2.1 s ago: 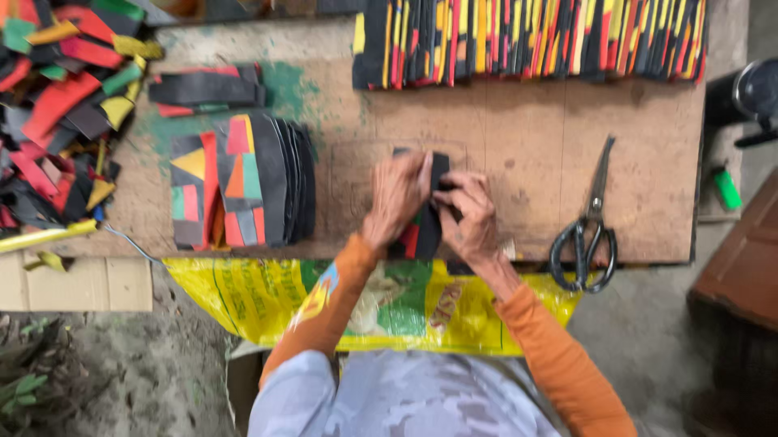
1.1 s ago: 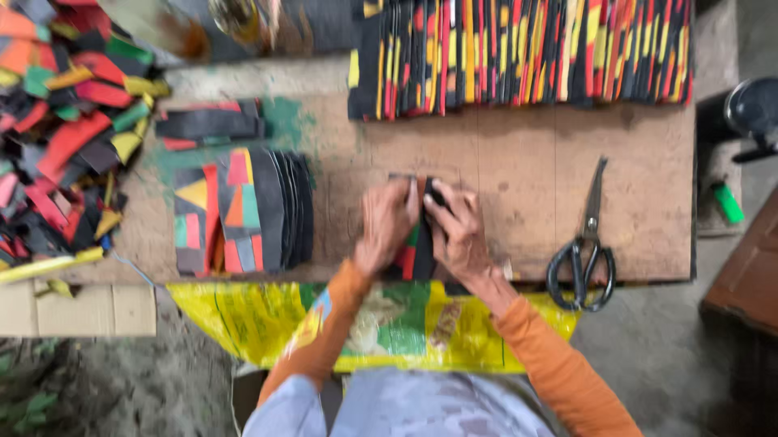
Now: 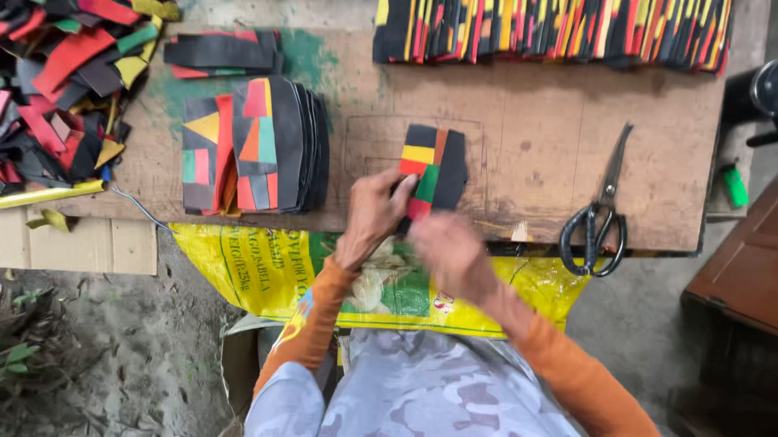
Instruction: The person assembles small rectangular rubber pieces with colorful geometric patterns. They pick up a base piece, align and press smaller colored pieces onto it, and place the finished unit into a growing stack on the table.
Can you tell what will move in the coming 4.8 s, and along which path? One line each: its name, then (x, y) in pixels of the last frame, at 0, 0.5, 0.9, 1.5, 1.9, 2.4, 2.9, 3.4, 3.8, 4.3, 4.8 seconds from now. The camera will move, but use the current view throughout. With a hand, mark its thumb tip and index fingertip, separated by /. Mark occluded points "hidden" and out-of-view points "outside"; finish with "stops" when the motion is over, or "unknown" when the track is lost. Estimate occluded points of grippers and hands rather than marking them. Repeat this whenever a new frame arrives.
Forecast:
patchwork rubber panel with brown stripe and black border: (432, 174) (431, 199) (422, 196) (408, 187) (415, 178) (414, 181) (413, 188) (408, 192) (408, 192) (409, 184) (410, 179)
left hand: (412, 193)/(403, 202) (424, 198)/(410, 211) (383, 209)/(375, 221) (411, 166)/(400, 178) (410, 163)/(398, 175) (412, 167)/(402, 172) (410, 153)/(406, 159) (424, 158)/(415, 169) (422, 159)/(415, 168) (403, 127)/(396, 137) (409, 161)/(398, 173)
right hand: (425, 253)/(419, 241) (445, 203)/(443, 195) (439, 191)/(430, 166) (429, 178)/(425, 168) (430, 189)/(424, 175) (430, 186)/(424, 174) (429, 186)/(425, 174) (441, 176)/(433, 159) (438, 179)/(433, 163) (440, 178)/(431, 161) (436, 179)/(426, 161)

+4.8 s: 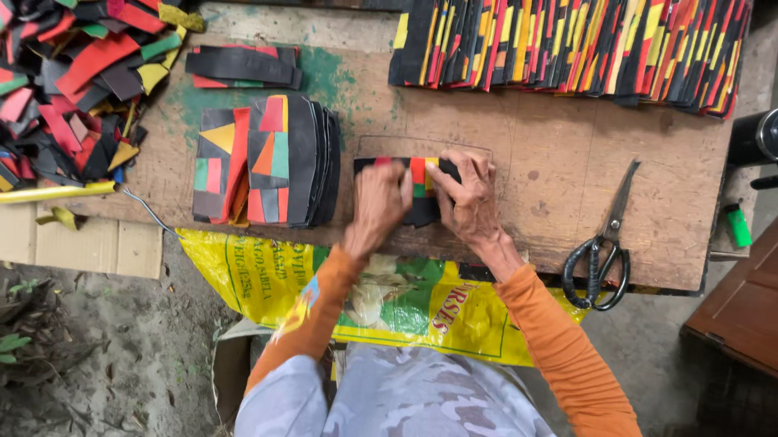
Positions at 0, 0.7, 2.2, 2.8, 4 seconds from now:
patchwork rubber panel with brown stripe and black border: (412, 189) (413, 191) (398, 201) stops
left hand: (411, 172)/(400, 183) (411, 180)/(401, 188) (384, 229)/(373, 241) (381, 219)/(374, 230) (385, 218)/(374, 231)
right hand: (438, 191)/(429, 172) (438, 199)/(427, 180) (406, 192)/(404, 185) (406, 178)/(408, 172) (409, 188)/(408, 182)

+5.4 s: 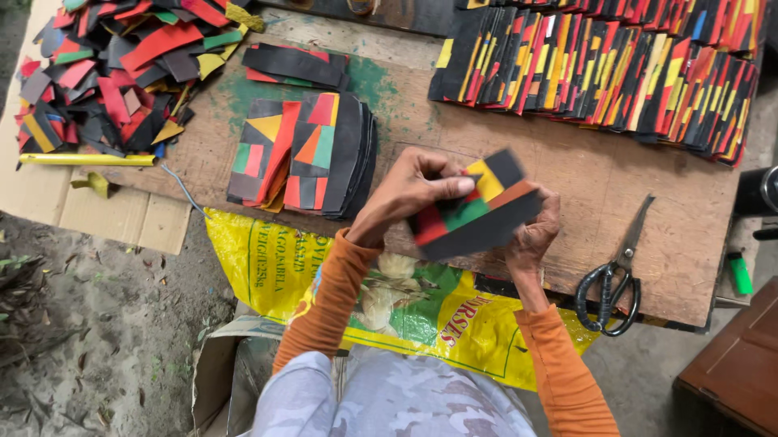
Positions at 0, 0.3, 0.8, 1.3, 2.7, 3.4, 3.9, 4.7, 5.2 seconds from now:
patchwork rubber panel with brown stripe and black border: (474, 206) (442, 183) (331, 146) (321, 151) stops
patchwork rubber strip with yellow edge: hidden hidden hidden hidden (462, 28) (469, 194) (462, 191) (444, 208) (462, 186)
notched black rubber strip: (451, 58) (451, 58) (451, 58) (451, 58) (476, 9) (460, 183) (536, 163) (513, 203) (509, 194)
small black triangular piece: hidden hidden (310, 130) hidden (393, 206) stops
left hand: (461, 191)/(452, 195) (427, 172)/(417, 175) (318, 124)/(305, 132) (412, 191)/(406, 174) (434, 60)/(436, 37) (453, 240)/(452, 210) (442, 222)/(462, 201) (454, 227)/(437, 174) (460, 229)/(468, 198)
right hand: (517, 192)/(526, 185) (511, 193)/(516, 186) (512, 191)/(515, 189) (506, 189)/(506, 192) (474, 97)/(481, 67) (460, 225)/(474, 203) (548, 196)/(549, 185) (490, 241)/(507, 202) (487, 238)/(502, 198)

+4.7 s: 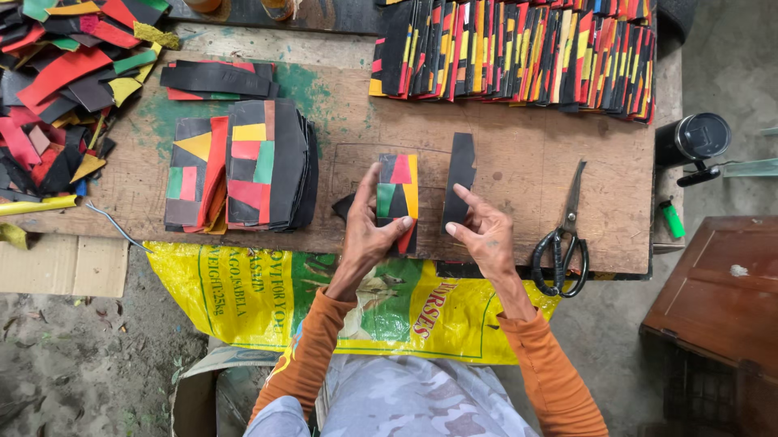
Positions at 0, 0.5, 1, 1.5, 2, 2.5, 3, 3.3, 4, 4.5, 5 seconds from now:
patchwork rubber strip with yellow edge: (397, 202) (411, 177) stops
notched black rubber strip: (459, 185) (454, 172) (453, 172) (451, 165) (448, 166) (447, 167) (447, 168) (447, 169) (448, 170) stops
left hand: (410, 218)/(385, 170) (415, 220)/(418, 188) (420, 217)/(421, 183) (421, 224)/(416, 172) stops
right hand: (447, 229)/(457, 188) (443, 224)/(450, 184) (441, 228)/(451, 182) (441, 230)/(451, 175) (439, 228)/(449, 173) (437, 230)/(446, 174) (438, 229)/(447, 172) (438, 229)/(447, 175) (434, 229)/(450, 171) (451, 210)/(446, 183) (442, 212)/(445, 178)

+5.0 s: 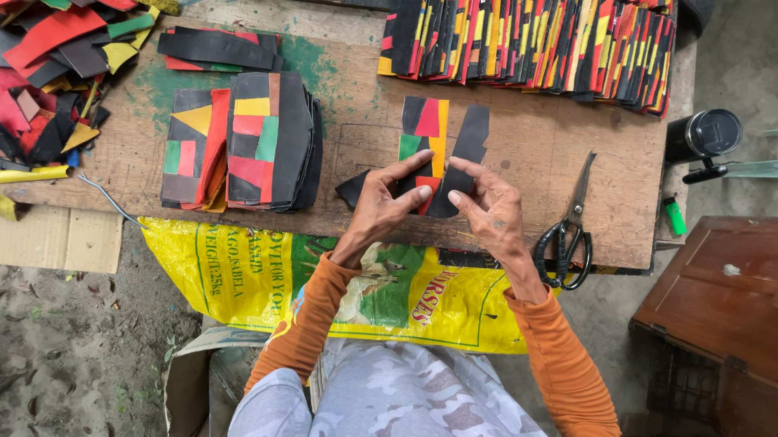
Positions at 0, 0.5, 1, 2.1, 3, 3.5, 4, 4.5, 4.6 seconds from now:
patchwork rubber strip with yellow edge: (421, 154) (420, 151) (419, 156) (420, 164) (419, 167) (417, 177) stops
notched black rubber strip: (463, 159) (463, 152) (461, 155) (460, 165) (457, 169) (456, 178) stops
right hand: (451, 198)/(455, 162) (444, 209)/(452, 166) (443, 213)/(450, 171) (444, 204)/(450, 171) (442, 209)/(447, 178) (445, 209)/(449, 180) (445, 203)/(447, 178) stops

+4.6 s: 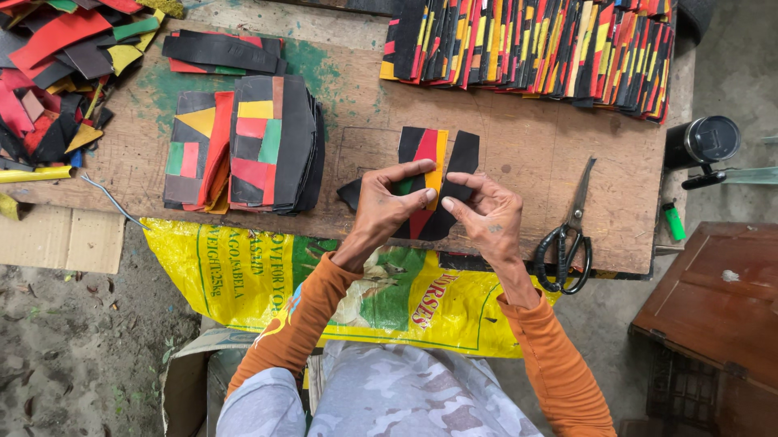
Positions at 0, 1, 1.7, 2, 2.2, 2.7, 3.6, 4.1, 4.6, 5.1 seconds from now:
patchwork rubber strip with yellow edge: (419, 182) (421, 193) (421, 193) (421, 197) (420, 197) (419, 200) (417, 203) (418, 211) stops
notched black rubber strip: (458, 183) (457, 194) (457, 194) (455, 199) (454, 198) (452, 201) (451, 206) (453, 214) stops

